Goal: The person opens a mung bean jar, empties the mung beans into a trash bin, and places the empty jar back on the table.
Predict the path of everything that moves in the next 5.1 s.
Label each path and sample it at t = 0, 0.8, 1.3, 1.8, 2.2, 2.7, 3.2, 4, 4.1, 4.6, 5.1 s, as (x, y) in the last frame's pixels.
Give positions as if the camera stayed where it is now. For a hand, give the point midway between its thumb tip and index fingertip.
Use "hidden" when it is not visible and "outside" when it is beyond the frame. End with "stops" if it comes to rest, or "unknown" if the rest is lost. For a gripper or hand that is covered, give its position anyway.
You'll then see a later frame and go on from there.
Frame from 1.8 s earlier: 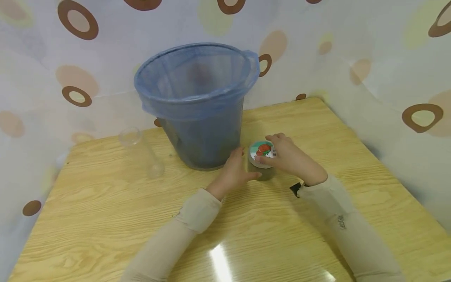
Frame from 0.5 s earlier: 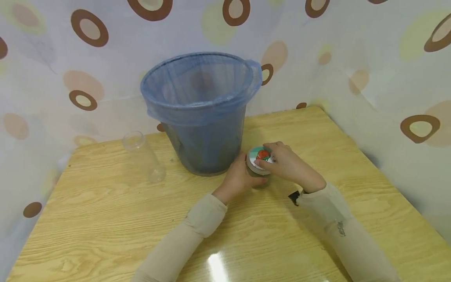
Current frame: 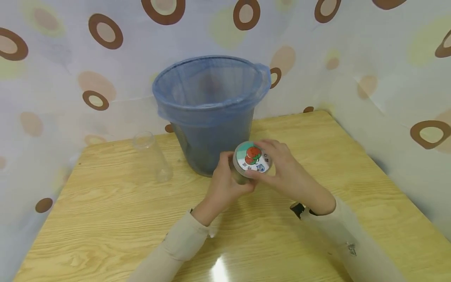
mung bean jar: (243, 174) (233, 177) (234, 179) (232, 179) (231, 178) (232, 179) (233, 180) (236, 186) (236, 188) (241, 193) (226, 173)
jar lid with persimmon picture: (252, 158) (243, 163) (244, 165) (242, 165) (242, 165) (244, 166) (246, 164) (247, 168) (248, 170) (252, 175) (239, 159)
left hand: (251, 167) (242, 170) (242, 171) (241, 172) (242, 173) (243, 176) (244, 176) (247, 179) (248, 181) (251, 184) (238, 169)
right hand: (255, 159) (244, 162) (243, 164) (243, 166) (240, 165) (241, 166) (243, 164) (246, 169) (247, 170) (250, 170) (239, 160)

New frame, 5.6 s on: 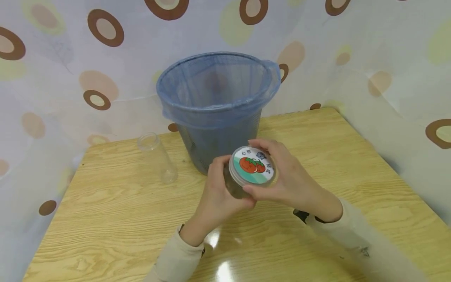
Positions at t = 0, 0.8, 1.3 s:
right hand: (252, 166) (253, 156) (251, 161)

